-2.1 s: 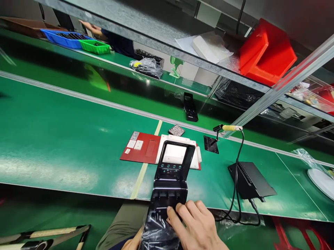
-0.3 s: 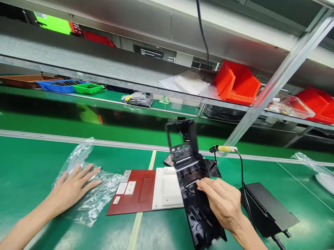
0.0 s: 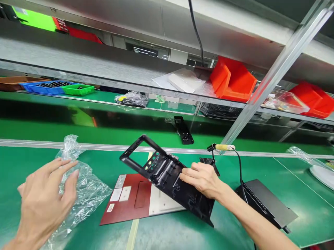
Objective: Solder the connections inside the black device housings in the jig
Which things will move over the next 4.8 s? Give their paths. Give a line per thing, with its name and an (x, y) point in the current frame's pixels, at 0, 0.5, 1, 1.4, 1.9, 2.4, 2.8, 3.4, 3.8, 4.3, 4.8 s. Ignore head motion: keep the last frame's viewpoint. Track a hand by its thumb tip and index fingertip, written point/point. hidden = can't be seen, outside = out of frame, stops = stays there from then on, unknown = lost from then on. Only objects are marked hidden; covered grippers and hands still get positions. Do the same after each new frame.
black plastic device housing: (167, 177) (153, 186) (149, 189) stops
yellow-handled soldering iron: (223, 147) (223, 147) (223, 147) (223, 147) (223, 147) (223, 147) (222, 146) (245, 146) (249, 146) (241, 146) (240, 146)
left hand: (73, 172)/(71, 162) (139, 211)/(147, 187) unknown
right hand: (187, 176)/(182, 177) (173, 177)/(170, 182) (166, 180)/(163, 179) (176, 186)/(174, 180) (185, 184)/(180, 178) (216, 154)/(228, 152) (224, 143)/(224, 142) (259, 143)/(255, 142) (265, 144)/(258, 140) (253, 142)/(248, 140) (252, 141)/(247, 139)

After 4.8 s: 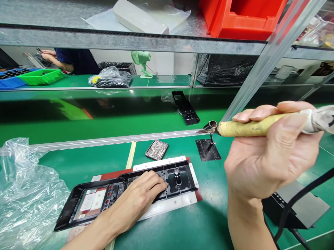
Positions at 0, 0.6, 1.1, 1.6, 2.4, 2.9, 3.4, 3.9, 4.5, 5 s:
yellow-handled soldering iron: (258, 128) (222, 142) (169, 172) (164, 174) (164, 178) (167, 177) stops
left hand: (157, 189)/(169, 189) (153, 195)/(167, 189) (138, 186)/(145, 178) (137, 186)/(144, 178) (148, 153)/(153, 156) unknown
right hand: (299, 112)/(285, 110) (235, 124)/(244, 123) (169, 141)/(171, 167) (157, 148)/(164, 169) (162, 157)/(164, 180) (167, 157)/(166, 177) (163, 154)/(164, 176) (162, 153)/(164, 174) stops

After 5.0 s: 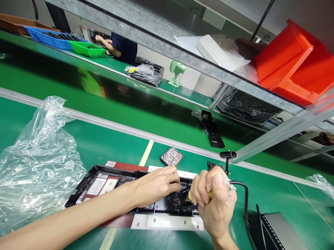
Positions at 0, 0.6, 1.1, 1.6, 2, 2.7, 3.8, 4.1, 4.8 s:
left hand: (176, 187)/(180, 193) (172, 154)/(170, 160) (171, 155)/(168, 161) (163, 170)/(161, 175) (157, 197)/(154, 205) (142, 205)/(158, 205) (172, 154)/(168, 160) (167, 157)/(166, 160) (159, 181)/(162, 186)

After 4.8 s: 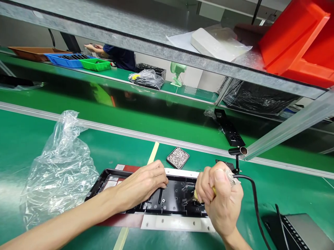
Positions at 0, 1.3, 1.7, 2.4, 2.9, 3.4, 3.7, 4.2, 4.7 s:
yellow-handled soldering iron: (212, 190) (213, 190) (207, 197) stops
right hand: (216, 166)/(215, 186) (230, 173)/(213, 174) (219, 176)/(208, 194) (222, 173)/(213, 195) stops

